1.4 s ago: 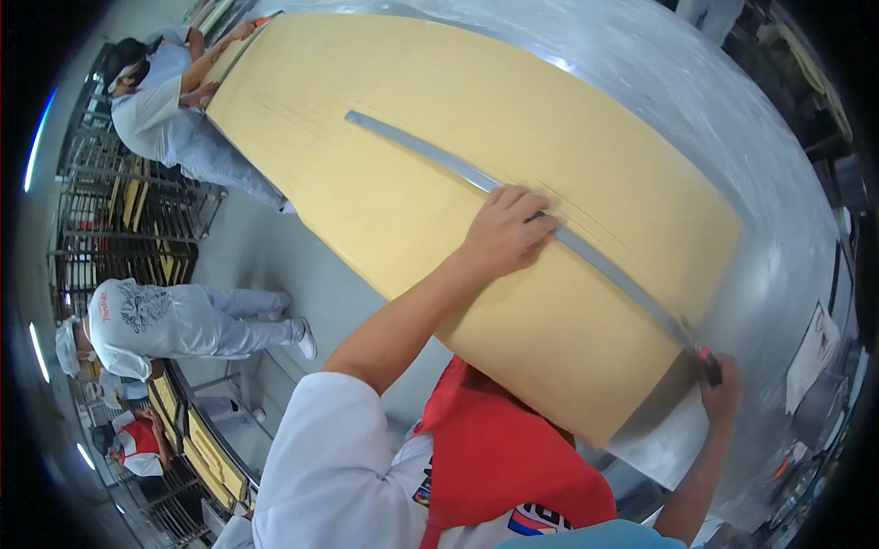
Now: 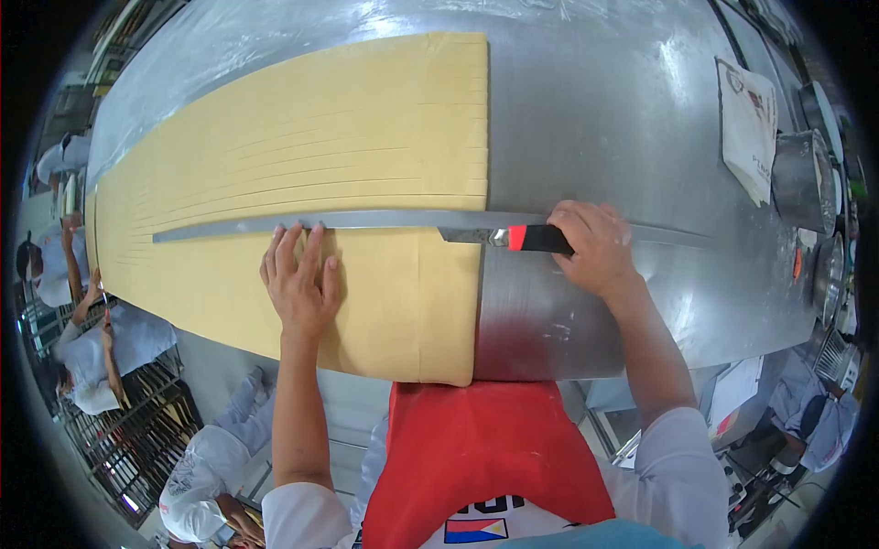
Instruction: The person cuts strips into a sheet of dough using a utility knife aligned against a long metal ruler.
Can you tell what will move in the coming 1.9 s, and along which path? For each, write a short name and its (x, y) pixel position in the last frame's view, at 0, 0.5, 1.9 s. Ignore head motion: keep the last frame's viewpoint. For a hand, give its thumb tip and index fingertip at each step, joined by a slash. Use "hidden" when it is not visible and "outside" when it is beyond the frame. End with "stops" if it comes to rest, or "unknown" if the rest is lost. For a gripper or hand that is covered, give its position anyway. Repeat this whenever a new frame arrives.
long metal ruler: (405, 218) (323, 223) (276, 206)
red and black utility knife: (515, 237) (398, 118) (157, 238)
left hand: (329, 257)/(318, 226) (338, 261)/(326, 231) (352, 256)/(363, 223)
right hand: (553, 242)/(554, 223) (419, 157)/(416, 131) (164, 229)/(168, 231)

